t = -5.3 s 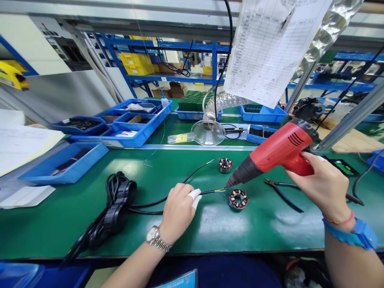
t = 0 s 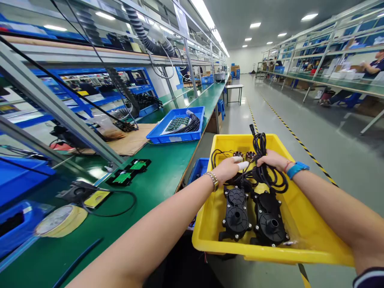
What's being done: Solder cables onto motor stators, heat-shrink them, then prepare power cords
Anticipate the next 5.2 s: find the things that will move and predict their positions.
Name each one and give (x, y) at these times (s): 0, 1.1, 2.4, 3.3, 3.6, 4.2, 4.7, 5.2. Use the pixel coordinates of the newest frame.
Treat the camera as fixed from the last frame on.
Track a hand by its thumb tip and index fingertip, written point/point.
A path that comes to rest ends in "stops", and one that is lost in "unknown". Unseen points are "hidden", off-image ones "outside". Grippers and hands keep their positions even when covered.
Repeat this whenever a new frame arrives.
coiled black cable with controller: (266, 164) (251, 168) (255, 172) stops
black pump housing: (236, 213) (236, 213) (234, 213) (231, 210) (228, 204) (228, 206) (228, 205) (233, 202)
left hand: (251, 164)/(248, 160) (220, 246)/(225, 240) stops
right hand: (257, 163)/(257, 160) (257, 171)/(259, 167) (249, 209)/(225, 195) (248, 221)/(239, 197) (239, 215)/(237, 194) (243, 215)/(231, 193) (244, 211)/(230, 193) (273, 202)/(246, 195)

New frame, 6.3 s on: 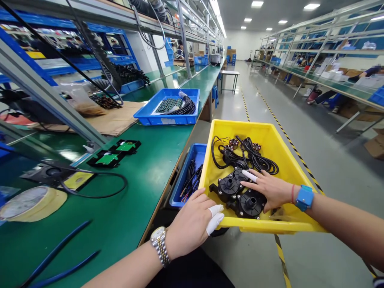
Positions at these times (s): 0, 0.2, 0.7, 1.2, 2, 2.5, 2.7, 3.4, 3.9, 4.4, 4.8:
coiled black cable with controller: (259, 159) (259, 159) (259, 159) (259, 159) (257, 161) (261, 176) (263, 186) stops
black pump housing: (251, 202) (250, 202) (245, 202) (233, 204) stops
coiled black cable with controller: (233, 158) (233, 158) (233, 158) (233, 158) (233, 158) (233, 158) (229, 159) (242, 144) (236, 158) (236, 157) (241, 157)
right hand: (266, 214)/(242, 183) (265, 216)/(240, 182) (253, 220)/(239, 183) (239, 177)/(240, 171) (250, 157)/(253, 155) unknown

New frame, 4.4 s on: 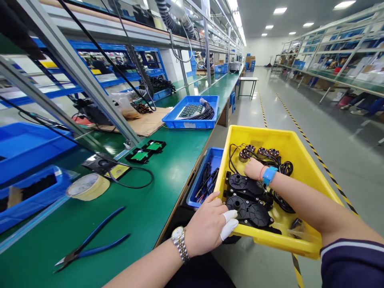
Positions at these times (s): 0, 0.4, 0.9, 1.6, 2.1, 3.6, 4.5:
coiled black cable with controller: (255, 164) (259, 164) (261, 167) (259, 159) (257, 152) (276, 169) (269, 176)
right hand: (241, 174)/(240, 171) (231, 174)/(230, 172) (264, 168)/(261, 162) unknown

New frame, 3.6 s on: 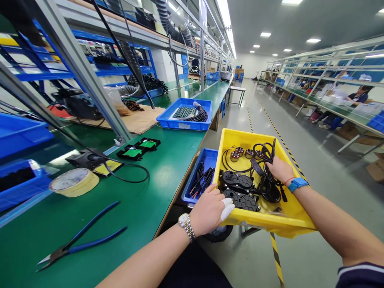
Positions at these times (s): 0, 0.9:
coiled black cable with controller: (263, 166) (257, 173)
right hand: (265, 165)/(272, 165) (261, 170)/(262, 168)

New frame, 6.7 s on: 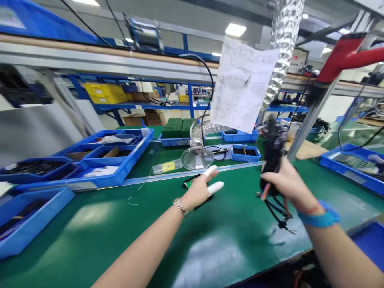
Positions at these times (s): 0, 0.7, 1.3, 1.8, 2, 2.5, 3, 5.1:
bunch of black power cords: hidden (100, 179) (146, 197) (134, 222) (129, 219) (114, 232) (38, 237) hidden
blue-handled cutting pliers: hidden (270, 199) (270, 199) (270, 199) (270, 199) (270, 199) hidden (308, 217)
single black power cord: hidden hidden hidden hidden hidden (132, 196) (162, 192) (259, 194)
left hand: (222, 185)/(219, 168) (135, 182)/(138, 174) (154, 192)/(152, 191) (155, 210)/(144, 209) (151, 203)/(143, 210) (110, 213)/(122, 212) (62, 219)/(78, 209) (222, 208)/(218, 204)

